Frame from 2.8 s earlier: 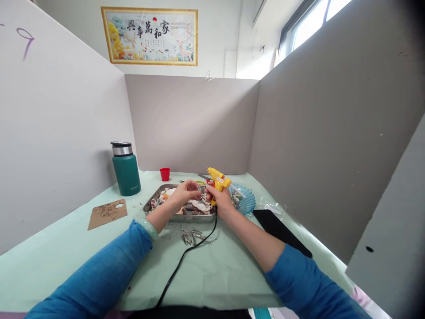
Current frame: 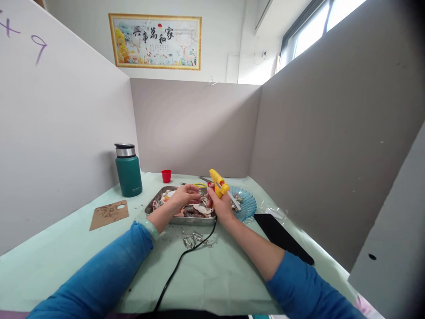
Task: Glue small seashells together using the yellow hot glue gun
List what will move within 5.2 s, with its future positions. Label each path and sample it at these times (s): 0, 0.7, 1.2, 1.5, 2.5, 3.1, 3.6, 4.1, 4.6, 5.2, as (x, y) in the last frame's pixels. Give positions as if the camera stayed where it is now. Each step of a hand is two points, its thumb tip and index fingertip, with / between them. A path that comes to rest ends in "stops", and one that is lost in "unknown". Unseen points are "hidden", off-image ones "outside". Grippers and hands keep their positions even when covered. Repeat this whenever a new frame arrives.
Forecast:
yellow hot glue gun: (218, 183) (217, 184) (217, 184) (217, 184) (219, 184) (214, 184) (209, 190) (207, 186) (216, 182) (214, 183)
left hand: (203, 196)/(198, 191) (205, 201)/(202, 194) (207, 202)/(204, 197) (206, 200)/(204, 196) (202, 189)/(201, 187) (203, 191)/(202, 190) (216, 192)/(218, 188) (199, 198)/(201, 202) (202, 197)/(203, 194) (201, 193)/(201, 194)
right hand: (209, 188)/(210, 187) (208, 192)/(210, 187) (207, 193)/(210, 187) (208, 192)/(210, 188) (209, 190)/(212, 187) (207, 193)/(208, 188) (208, 197)/(207, 187) (203, 194)/(204, 189) (206, 190)/(208, 189) (204, 190)/(205, 191)

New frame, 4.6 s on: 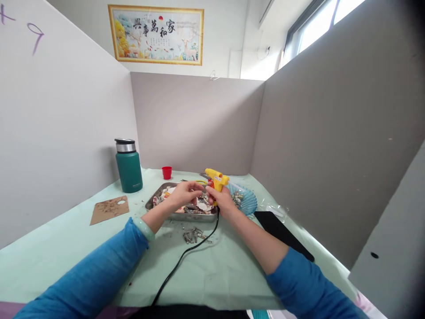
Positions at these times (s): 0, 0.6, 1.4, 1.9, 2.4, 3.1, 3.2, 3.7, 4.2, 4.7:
small white patterned seashell: hidden hidden hidden hidden hidden hidden hidden (192, 187) (202, 191) (200, 191)
left hand: (203, 194)/(204, 191) (202, 189)/(202, 190) (182, 196)/(182, 198) (176, 195)/(177, 193) (184, 207)/(189, 206) (185, 196)/(186, 197) (187, 200)/(190, 200) (191, 187)/(194, 185) (202, 191)/(205, 188) (202, 193)/(201, 188)

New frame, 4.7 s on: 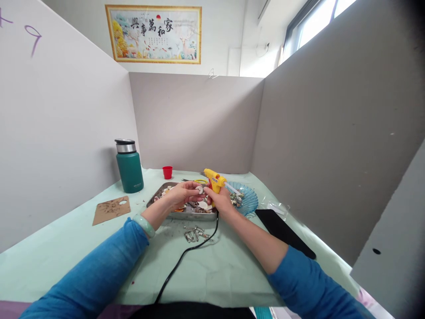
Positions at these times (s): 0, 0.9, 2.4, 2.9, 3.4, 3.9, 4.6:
left hand: (203, 192)/(202, 187) (196, 212)/(197, 211) (190, 205)/(192, 206) (193, 202)/(194, 204) (196, 207)/(195, 207) (200, 194)/(195, 198) (202, 195)/(197, 198)

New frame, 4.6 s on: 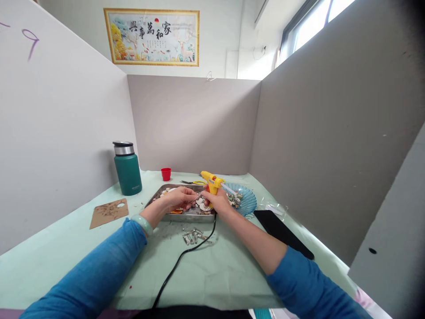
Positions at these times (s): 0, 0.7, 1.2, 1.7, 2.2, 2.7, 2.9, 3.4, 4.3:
left hand: (200, 197)/(195, 200) (196, 215)/(200, 214) (194, 204)/(197, 199) (196, 206)/(194, 207) (196, 214)/(200, 213) (196, 210)/(198, 206) (199, 214)/(201, 213) (209, 211)/(207, 211) (201, 199)/(198, 200)

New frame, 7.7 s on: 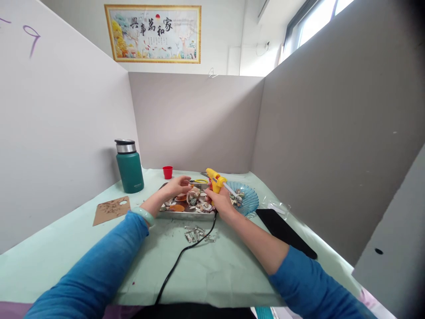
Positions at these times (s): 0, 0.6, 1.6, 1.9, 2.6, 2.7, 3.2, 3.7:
left hand: (193, 189)/(192, 181) (171, 205)/(172, 200) (166, 198)/(168, 197) (167, 194)/(168, 194) (174, 188)/(177, 187) (170, 192)/(172, 192) (169, 198)/(170, 199) (176, 183)/(177, 184)

